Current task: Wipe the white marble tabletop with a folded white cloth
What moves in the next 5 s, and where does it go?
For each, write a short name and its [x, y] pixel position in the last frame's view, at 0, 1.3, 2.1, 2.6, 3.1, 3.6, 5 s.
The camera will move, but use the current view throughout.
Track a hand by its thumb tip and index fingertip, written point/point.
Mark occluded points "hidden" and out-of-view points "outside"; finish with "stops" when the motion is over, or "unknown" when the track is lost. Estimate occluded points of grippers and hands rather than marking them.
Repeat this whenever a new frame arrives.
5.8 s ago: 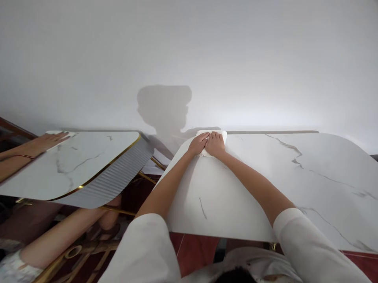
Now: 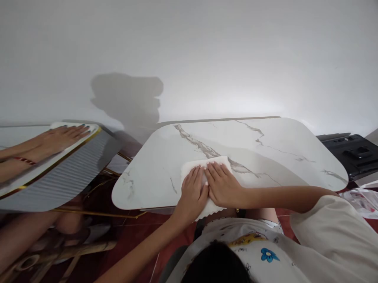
folded white cloth: [206, 185] [219, 122] [219, 148] [234, 175] [241, 141] [234, 122] [244, 178]
left hand: [204, 183]/[205, 167] [216, 119]/[220, 119] [215, 145]/[219, 137] [230, 173]/[232, 157] [239, 136]/[241, 131] [232, 120]/[237, 119] [240, 174]/[244, 160]
right hand: [207, 186]/[204, 169] [220, 119]/[219, 114] [219, 147]/[219, 137] [236, 172]/[231, 158] [242, 139]/[239, 131] [236, 121]/[234, 120] [246, 176]/[243, 161]

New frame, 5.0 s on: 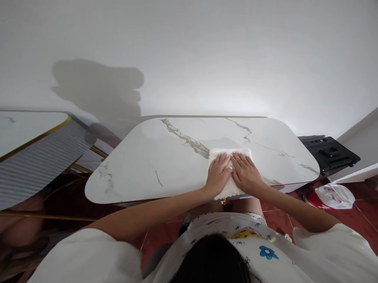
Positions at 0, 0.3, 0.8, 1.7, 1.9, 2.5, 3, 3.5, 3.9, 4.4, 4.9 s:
folded white cloth: [231, 171] [244, 167] [242, 136] [237, 119] [237, 125] [243, 167] [259, 154] [249, 128] [247, 120] [246, 134] [262, 171]
left hand: [228, 168]/[232, 155] [242, 163]/[244, 152] [239, 133]/[243, 127] [236, 118]/[239, 117] [235, 123]/[238, 121] [244, 165]/[243, 151] [262, 152]/[259, 141] [252, 126]/[249, 119] [247, 119]/[246, 114] [247, 133]/[246, 125] [264, 170]/[263, 155]
right hand: [233, 169]/[231, 156] [246, 165]/[243, 152] [243, 134]/[241, 127] [238, 119]/[237, 116] [238, 124]/[238, 119] [246, 165]/[242, 152] [263, 152]/[257, 142] [252, 125]/[248, 120] [249, 118]/[245, 114] [249, 132]/[246, 125] [267, 169]/[261, 155]

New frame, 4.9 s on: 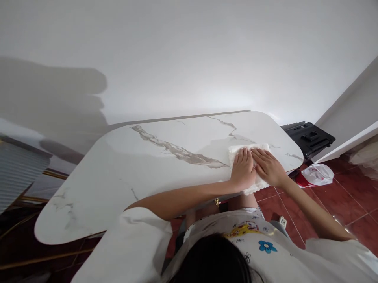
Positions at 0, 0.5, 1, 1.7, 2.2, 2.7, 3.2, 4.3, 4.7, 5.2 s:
folded white cloth: [251, 167] [256, 142] [242, 120] [241, 120] [257, 149] [280, 153] [266, 126] [212, 120] [168, 124] [111, 143]
left hand: [252, 165]/[250, 150] [259, 139]/[255, 130] [245, 118]/[242, 112] [244, 119]/[241, 113] [260, 148]/[255, 137] [284, 150]/[279, 140] [270, 123]/[267, 118] [211, 117]/[213, 114] [166, 121]/[172, 117] [105, 142]/[111, 134]
right hand: [255, 164]/[248, 151] [260, 139]/[254, 130] [245, 118]/[242, 113] [244, 118]/[240, 113] [260, 147]/[254, 137] [283, 150]/[277, 140] [271, 124]/[265, 119] [214, 116]/[211, 113] [169, 120]/[169, 117] [108, 140]/[107, 135]

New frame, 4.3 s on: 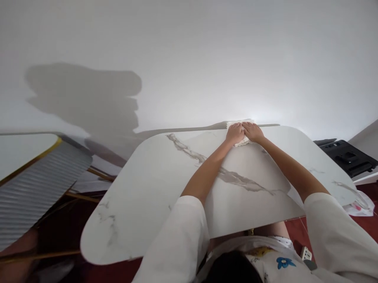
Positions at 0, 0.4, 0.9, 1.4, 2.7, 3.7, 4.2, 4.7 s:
folded white cloth: [242, 132] [200, 133] [150, 150] [122, 212] [177, 136] [166, 203] [196, 169] [200, 136]
left hand: [241, 129]/[243, 126] [199, 131]/[203, 127] [146, 149]/[151, 140] [115, 212]/[121, 185] [172, 132]/[176, 127] [163, 200]/[164, 182] [192, 166]/[195, 153] [197, 132]/[199, 127]
right hand: [244, 129]/[241, 125] [202, 130]/[200, 127] [149, 147]/[148, 141] [117, 207]/[115, 191] [175, 133]/[176, 127] [166, 203]/[164, 183] [197, 167]/[193, 155] [200, 134]/[198, 127]

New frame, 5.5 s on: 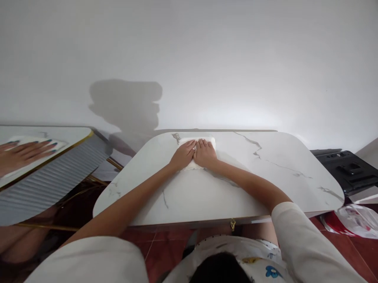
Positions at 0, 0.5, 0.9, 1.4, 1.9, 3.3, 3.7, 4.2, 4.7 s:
folded white cloth: [196, 152] [188, 195] [217, 180] [217, 147] [214, 134] [226, 191] [234, 162] [232, 138] [231, 134]
left hand: [193, 149]/[198, 142] [185, 191]/[189, 173] [214, 177]/[216, 164] [215, 144]/[216, 137] [213, 131]/[216, 131] [224, 189]/[227, 170] [233, 160]/[235, 150] [229, 135]/[232, 130] [229, 132]/[233, 131]
right hand: [195, 151]/[197, 141] [188, 194]/[187, 176] [218, 180]/[215, 165] [218, 145]/[215, 137] [216, 133]/[214, 128] [230, 189]/[223, 173] [238, 161]/[234, 151] [233, 136]/[231, 130] [233, 132]/[231, 128]

